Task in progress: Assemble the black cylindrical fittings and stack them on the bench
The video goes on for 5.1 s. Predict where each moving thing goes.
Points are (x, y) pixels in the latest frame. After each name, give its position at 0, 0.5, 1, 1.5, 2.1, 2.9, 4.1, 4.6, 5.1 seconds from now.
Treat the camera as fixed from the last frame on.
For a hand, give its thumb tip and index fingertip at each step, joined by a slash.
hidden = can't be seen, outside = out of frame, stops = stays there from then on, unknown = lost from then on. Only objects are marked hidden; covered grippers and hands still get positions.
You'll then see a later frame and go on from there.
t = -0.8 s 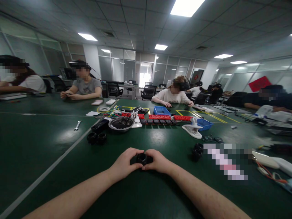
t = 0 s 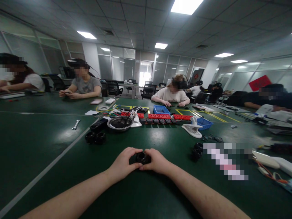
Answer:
left hand: (140, 164)/(143, 152) (138, 163)/(144, 151) (140, 162)/(141, 152) (139, 166)/(143, 153) (138, 170)/(143, 153) (140, 166)/(141, 154) (141, 171)/(145, 155) (138, 167)/(146, 154) (141, 165)/(141, 154)
right hand: (140, 170)/(144, 160) (142, 169)/(142, 160) (139, 166)/(143, 158) (144, 167)/(145, 160) (142, 172)/(141, 160) (139, 169)/(142, 159) (141, 175)/(141, 160) (142, 174)/(138, 159) (139, 169)/(144, 160)

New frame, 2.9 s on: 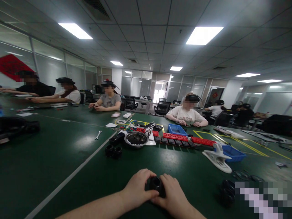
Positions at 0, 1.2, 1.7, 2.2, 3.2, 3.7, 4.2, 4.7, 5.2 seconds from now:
black cylindrical fitting: (155, 185) (158, 190) (157, 188) (156, 186) (157, 187) stops
black threaded ring: (156, 182) (158, 187) (157, 185) (156, 183) (157, 183) stops
left hand: (156, 196)/(157, 180) (158, 203)/(161, 183) (154, 197)/(163, 182) (157, 194)/(157, 180) (157, 194)/(160, 180) (156, 200)/(159, 185) (156, 196)/(162, 182) (156, 198)/(157, 185) (156, 198)/(160, 183)
right hand: (154, 199)/(157, 186) (156, 208)/(155, 188) (157, 207)/(153, 186) (154, 200)/(159, 189) (156, 206)/(156, 186) (156, 208)/(162, 195) (160, 209)/(157, 191) (151, 207)/(160, 191) (161, 205)/(160, 193)

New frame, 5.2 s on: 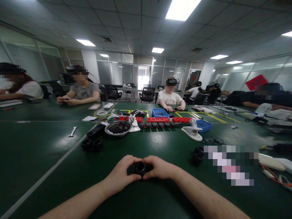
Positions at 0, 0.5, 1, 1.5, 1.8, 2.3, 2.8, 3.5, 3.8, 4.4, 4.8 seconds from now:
right hand: (144, 181)/(143, 171) (139, 187)/(140, 168) (134, 184)/(142, 168) (142, 183)/(141, 171) (136, 179)/(143, 168) (142, 183)/(141, 171) (138, 185)/(138, 167) (136, 185)/(140, 166) (144, 181)/(142, 172) (137, 182)/(139, 165) (138, 180)/(143, 170)

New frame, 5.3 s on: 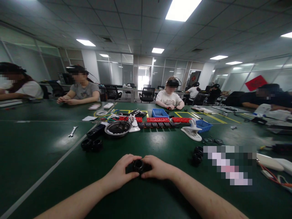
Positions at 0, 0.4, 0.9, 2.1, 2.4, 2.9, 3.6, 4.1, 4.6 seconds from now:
black cylindrical fitting: (138, 167) (138, 167) (139, 168) (99, 165) (77, 159) stops
black threaded ring: (138, 164) (138, 164) (139, 165) (145, 159) (143, 161) (143, 162) (61, 139) (69, 149) (75, 152)
left hand: (137, 174)/(142, 160) (138, 174)/(140, 161) (138, 175)/(143, 160) (104, 171)/(102, 162) (81, 162)/(76, 157) (146, 166)/(144, 149) (74, 146)/(69, 134) (79, 147)/(73, 141) (85, 154)/(81, 149)
right hand: (141, 180)/(140, 169) (136, 181)/(143, 168) (142, 181)/(142, 170) (144, 162)/(144, 153) (141, 167)/(141, 151) (153, 150)/(150, 159) (145, 157)/(145, 160) (143, 158)/(145, 163) (143, 160)/(144, 164)

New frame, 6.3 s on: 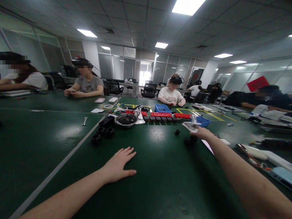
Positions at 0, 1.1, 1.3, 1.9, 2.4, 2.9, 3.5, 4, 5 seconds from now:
black cylindrical fitting: (188, 143) (188, 143) (188, 143) (188, 143) (188, 143) (188, 143) (188, 143) (197, 148) (152, 143)
black threaded ring: hidden hidden (190, 140) (196, 143) (206, 143) (208, 143) (199, 144) (198, 145) (152, 141)
right hand: (189, 130)/(192, 127) (182, 137)/(185, 137) (187, 139)/(189, 140) (192, 141)/(192, 143) (208, 139)/(199, 141) (200, 143)/(203, 137) (197, 147)/(195, 138) (197, 150)/(196, 138) (153, 146)/(150, 139)

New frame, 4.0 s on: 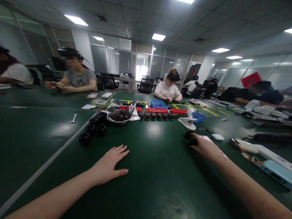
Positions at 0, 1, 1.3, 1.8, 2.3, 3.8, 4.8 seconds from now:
black cylindrical fitting: (193, 144) (144, 137) (126, 164) (143, 144) (143, 136) stops
black threaded ring: (193, 141) (146, 138) (127, 165) (143, 149) (146, 146) (144, 145) (144, 146)
right hand: (192, 146)/(191, 134) (148, 144)/(144, 136) (132, 182)/(128, 152) (144, 161)/(142, 151) (151, 155)/(147, 150) (146, 160)/(142, 146) (148, 156)/(145, 148)

